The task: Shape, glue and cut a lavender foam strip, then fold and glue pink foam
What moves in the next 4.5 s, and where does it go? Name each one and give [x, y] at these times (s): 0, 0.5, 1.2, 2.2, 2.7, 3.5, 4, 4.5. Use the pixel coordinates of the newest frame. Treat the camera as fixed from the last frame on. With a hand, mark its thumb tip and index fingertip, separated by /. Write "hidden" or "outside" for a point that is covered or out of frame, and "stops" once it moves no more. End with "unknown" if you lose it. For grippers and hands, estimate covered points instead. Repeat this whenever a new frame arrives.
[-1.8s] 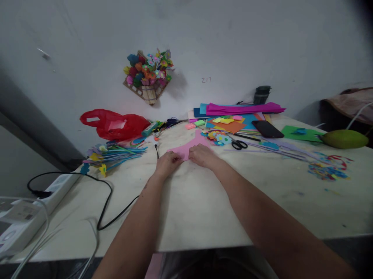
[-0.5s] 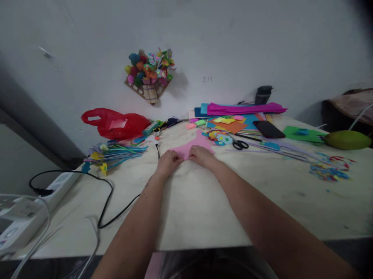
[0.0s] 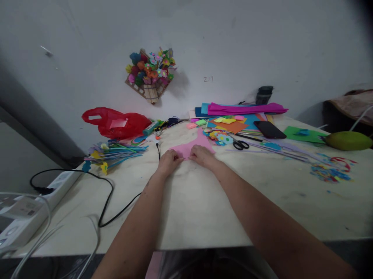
left hand: [183, 159]/[179, 160] [182, 157]/[179, 159] [182, 157]/[178, 159] [179, 157]/[173, 160] [175, 158]/[170, 161] [172, 158]/[167, 162] [171, 158]/[162, 164] [169, 160]/[164, 159]

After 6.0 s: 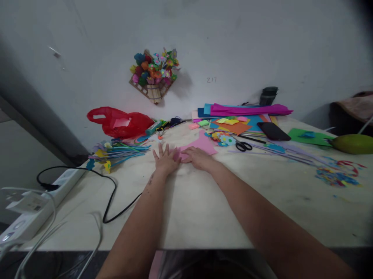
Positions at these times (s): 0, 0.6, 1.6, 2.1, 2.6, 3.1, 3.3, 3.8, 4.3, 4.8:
left hand: [181, 158]/[176, 148] [173, 158]/[165, 150] [181, 155]/[181, 149] [186, 155]/[182, 150] [187, 157]/[187, 153] [191, 157]/[187, 154] [191, 158]/[187, 154] [191, 159]/[186, 152] [190, 159]/[186, 149] [187, 157]/[186, 150]
right hand: [189, 160]/[179, 158] [192, 159]/[181, 156] [196, 159]/[185, 156] [195, 157]/[196, 156] [190, 159]/[192, 159] [197, 158]/[199, 158] [197, 158]/[201, 158] [197, 158]/[200, 159] [191, 158]/[199, 156] [195, 159]/[201, 159]

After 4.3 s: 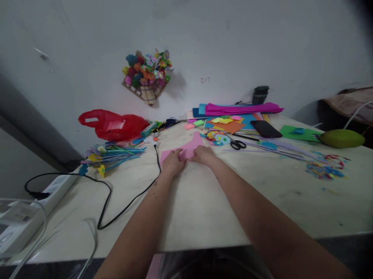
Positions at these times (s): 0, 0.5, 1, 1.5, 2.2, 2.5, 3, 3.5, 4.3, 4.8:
left hand: [185, 159]/[182, 150] [183, 157]/[182, 150] [186, 157]/[179, 149] [188, 156]/[180, 149] [190, 157]/[181, 149] [190, 157]/[181, 150] [192, 162]/[201, 159] [202, 166]/[201, 159] [209, 169]/[204, 158] [208, 168]/[203, 158]
right hand: [187, 159]/[195, 157] [191, 160]/[197, 159] [198, 159]/[203, 159] [203, 158]/[209, 158] [203, 157]/[210, 158] [203, 157]/[212, 155] [202, 157]/[213, 152] [204, 157]/[213, 155] [207, 149]/[211, 152] [200, 152]/[204, 149]

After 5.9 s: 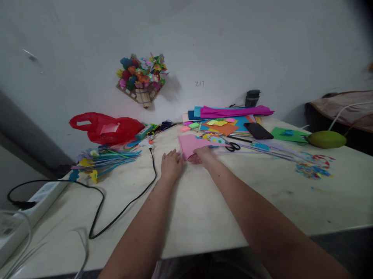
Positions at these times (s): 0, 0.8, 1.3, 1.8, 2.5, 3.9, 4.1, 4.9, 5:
pink foam sheet: [190, 145] [191, 146] [193, 167] [190, 167] [189, 157] [174, 165] [174, 165] [184, 170] [184, 171]
white corded glue gun: [150, 140] [150, 140] [150, 140] [150, 140] [150, 140] [150, 135] [157, 127] [191, 139] [194, 140]
right hand: [193, 152]/[189, 153] [175, 159]/[173, 175] [184, 156]/[183, 158] [186, 157]/[183, 159] [175, 157]/[173, 159] [154, 141]/[153, 136] [157, 133]/[158, 125] [183, 139]/[185, 142] [186, 140]/[188, 143]

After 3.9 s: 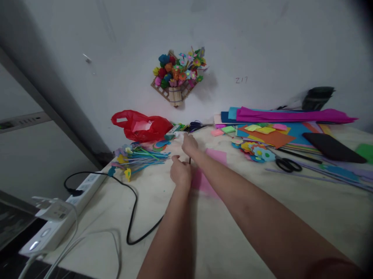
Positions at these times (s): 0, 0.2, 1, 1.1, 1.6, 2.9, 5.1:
pink foam sheet: [209, 177] [209, 177] [224, 187] [223, 188] stops
white corded glue gun: [182, 137] [191, 130] [238, 151] [242, 153] [246, 157] [242, 158] [243, 158]
left hand: [185, 163]/[180, 158] [185, 164]/[183, 159] [206, 171]/[210, 165] [205, 170]/[210, 165] [205, 168]/[209, 163] stops
right hand: [185, 144]/[184, 138] [191, 136]/[191, 127] [224, 148]/[226, 151] [227, 150]/[229, 154] [230, 154]/[233, 158] stops

